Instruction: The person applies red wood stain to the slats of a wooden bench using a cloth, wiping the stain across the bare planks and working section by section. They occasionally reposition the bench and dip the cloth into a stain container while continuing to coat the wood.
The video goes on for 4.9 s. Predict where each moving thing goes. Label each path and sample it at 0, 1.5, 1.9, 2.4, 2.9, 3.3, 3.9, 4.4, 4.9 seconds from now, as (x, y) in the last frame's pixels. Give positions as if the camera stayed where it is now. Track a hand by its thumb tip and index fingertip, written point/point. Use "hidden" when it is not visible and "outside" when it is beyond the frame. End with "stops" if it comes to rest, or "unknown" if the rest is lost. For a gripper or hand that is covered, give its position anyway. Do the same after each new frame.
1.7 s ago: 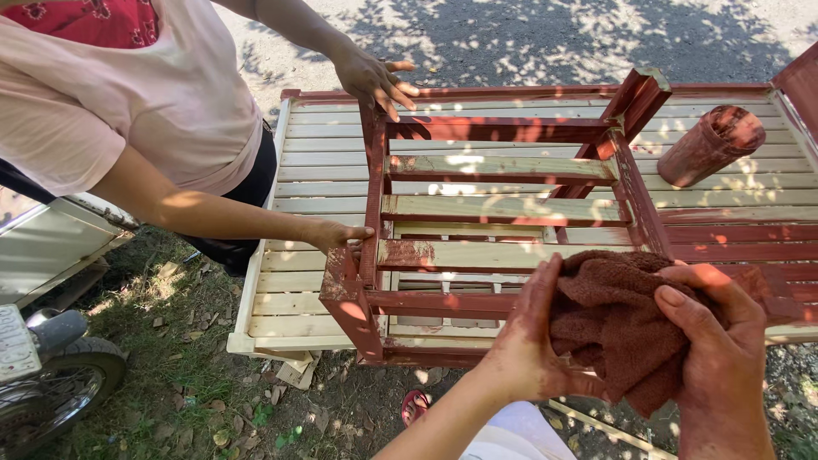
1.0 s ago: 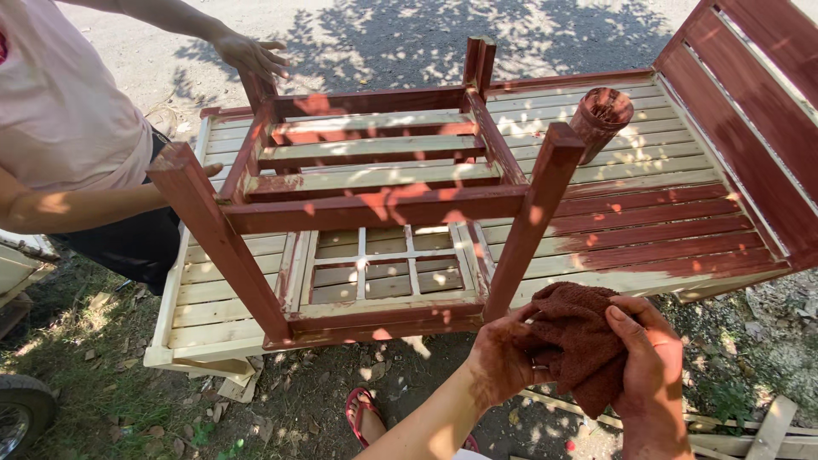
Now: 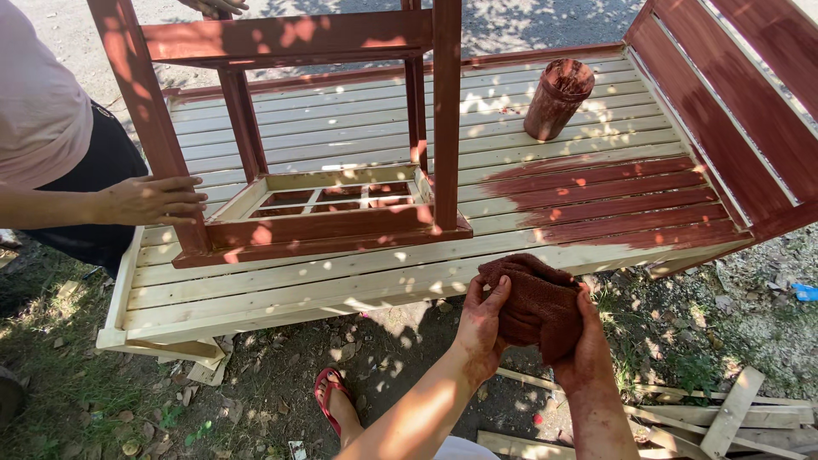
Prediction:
red-brown staining cloth: (537, 304) (543, 252) (626, 292) (629, 302) (614, 261) (592, 211) (566, 217) (582, 197) (631, 244)
left hand: (503, 278)/(506, 272) (539, 213)/(546, 207) (648, 253)/(639, 259) (643, 256)/(644, 262) (627, 220)/(617, 204) (541, 171)/(522, 161) (558, 180)/(571, 214) (570, 161)/(565, 171) (620, 218)/(619, 226)
right hand: (590, 288)/(563, 277) (574, 269)/(559, 261) (610, 270)/(568, 251) (645, 286)/(641, 266) (652, 254)/(614, 234) (647, 199)/(630, 204) (571, 183)/(561, 190) (607, 175)/(599, 183) (665, 242)/(636, 237)

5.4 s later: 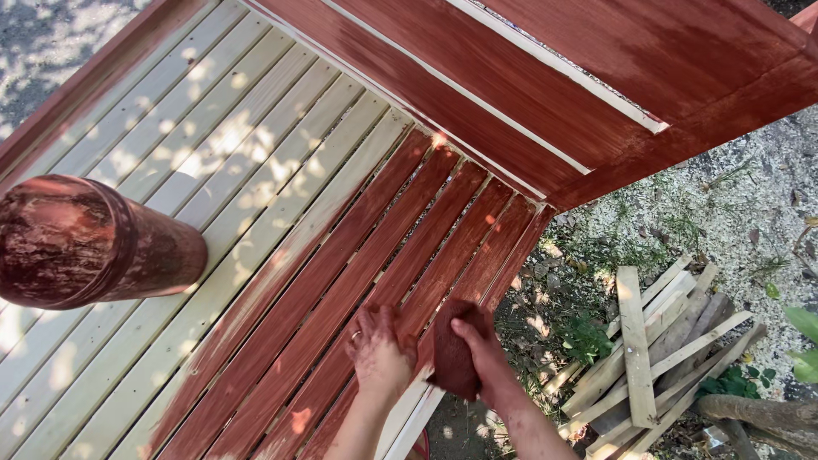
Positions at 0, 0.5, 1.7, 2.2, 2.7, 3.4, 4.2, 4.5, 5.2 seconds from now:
red-brown staining cloth: (458, 345) (507, 206) hidden (551, 215) (496, 290) (425, 400) (391, 435) (458, 316) (485, 275)
left hand: (408, 340)/(396, 316) (367, 349)/(361, 326) (265, 421)/(258, 403) (398, 363)/(394, 345) (398, 379)/(395, 361) (347, 443)/(336, 425) (351, 423)/(345, 410) (378, 405)/(358, 392) (395, 391)/(374, 372)
right hand: (457, 320)/(461, 314) (489, 218)/(517, 179) (400, 429)/(395, 418) (543, 234)/(555, 212) (489, 311)/(499, 288) (439, 417)/(432, 384) outside/(384, 447) (488, 327)/(459, 319) (495, 276)/(483, 276)

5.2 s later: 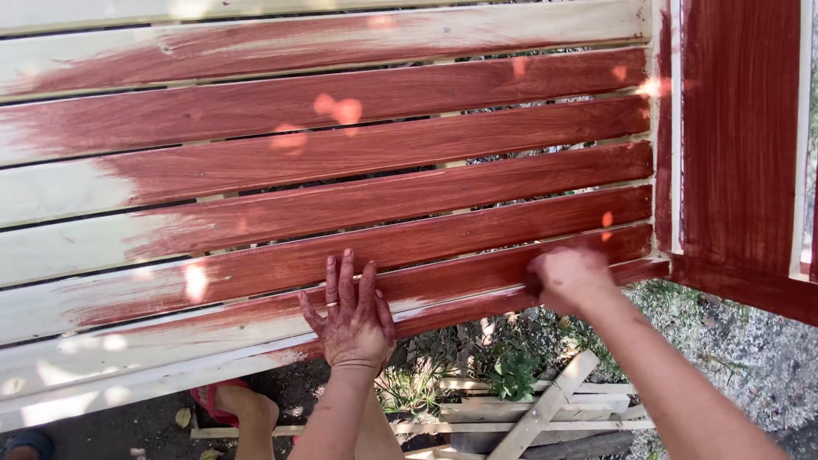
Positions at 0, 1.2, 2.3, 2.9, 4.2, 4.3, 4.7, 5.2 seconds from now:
red-brown staining cloth: (543, 277) (262, 324) (259, 315) (374, 290) outside outside (321, 271) (243, 331)
left hand: (377, 298)/(372, 263) (92, 342)/(76, 315) (136, 325)/(107, 295) (112, 319)/(77, 292) outside outside outside outside
right hand: (556, 289)/(537, 275) (261, 331)/(253, 318) (276, 335)/(251, 307) (402, 308)/(370, 287) outside outside (347, 289)/(315, 265) (258, 337)/(224, 316)

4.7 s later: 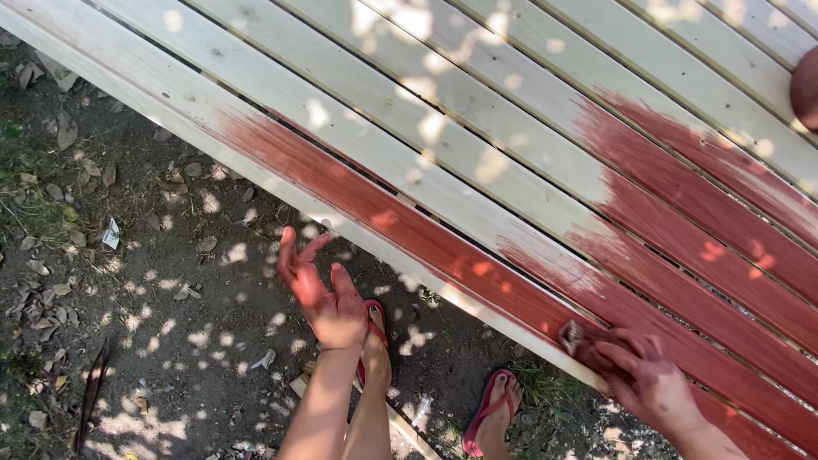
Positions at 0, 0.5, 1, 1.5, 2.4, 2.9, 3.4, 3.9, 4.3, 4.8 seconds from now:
red-brown staining cloth: (593, 345) (538, 349) (194, 138) (513, 334) (460, 328) (645, 417) (631, 367) (238, 85) (399, 174) (616, 319)
left hand: (333, 267)/(310, 237) (313, 288)/(288, 263) (166, 288)/(144, 265) (421, 287)/(421, 257) (454, 291)/(452, 268) (438, 251)/(441, 224) (301, 201)/(302, 174) (219, 232)/(201, 201) (331, 219)/(274, 213) (349, 207)/(293, 218)
right hand: (602, 373)/(599, 339) (537, 360)/(541, 331) (198, 149)/(188, 115) (527, 366)/(528, 329) (465, 359)/(468, 333) (647, 427)/(668, 414) (610, 383)/(622, 353) (227, 111)/(191, 90) (402, 198)/(376, 173) (619, 338)/(603, 313)

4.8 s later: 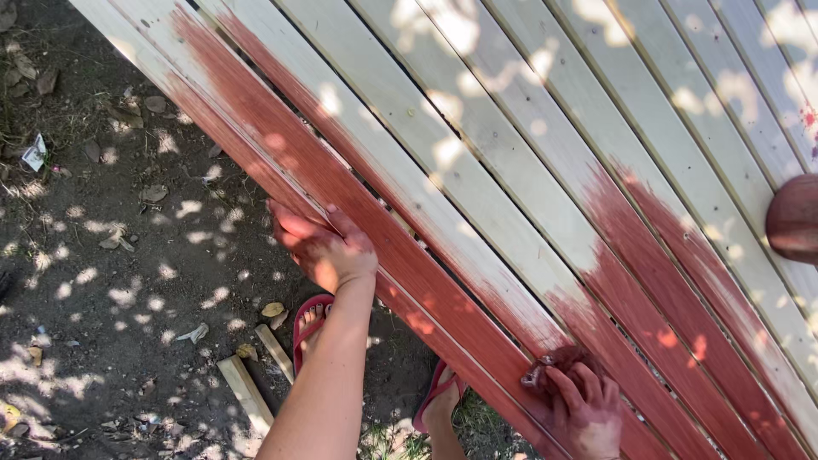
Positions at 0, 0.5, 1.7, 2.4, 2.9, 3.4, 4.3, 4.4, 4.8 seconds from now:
red-brown staining cloth: (557, 373) (303, 69) (456, 209) (386, 95) (583, 337) (321, 21) (631, 379) (613, 358) (427, 120)
left hand: (333, 207)/(268, 204) (345, 221)/(289, 220) (332, 208)/(270, 203) (333, 192)/(277, 174) (350, 152)/(315, 128) (371, 170)/(334, 142) (379, 149)/(341, 121) (383, 149)/(342, 122) (401, 172)/(361, 147)
right hand: (554, 390)/(548, 366) (298, 85)/(274, 56) (443, 238)/(437, 212) (381, 133)/(371, 104) (558, 327)/(552, 308) (313, 51)/(290, 20) (607, 368)/(600, 350) (598, 352)/(593, 332) (410, 141)/(403, 109)

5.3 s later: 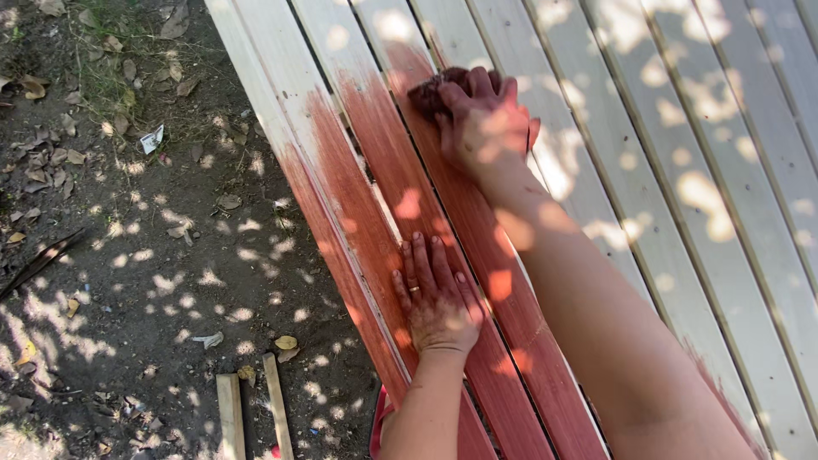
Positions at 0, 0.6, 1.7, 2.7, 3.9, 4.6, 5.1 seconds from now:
red-brown staining cloth: (463, 100) outside (544, 231) (518, 186) (521, 75) outside (594, 255)
left hand: (459, 275)/(431, 238) (484, 263)/(457, 225) (485, 287)/(466, 245) (488, 282)/(468, 242) (495, 287)/(474, 246) (475, 266)/(458, 229) (487, 288)/(470, 247)
right hand: (439, 111)/(446, 92) outside (528, 262)/(519, 234) (500, 210)/(493, 184) (503, 97)/(499, 60) outside (565, 250)/(581, 241)

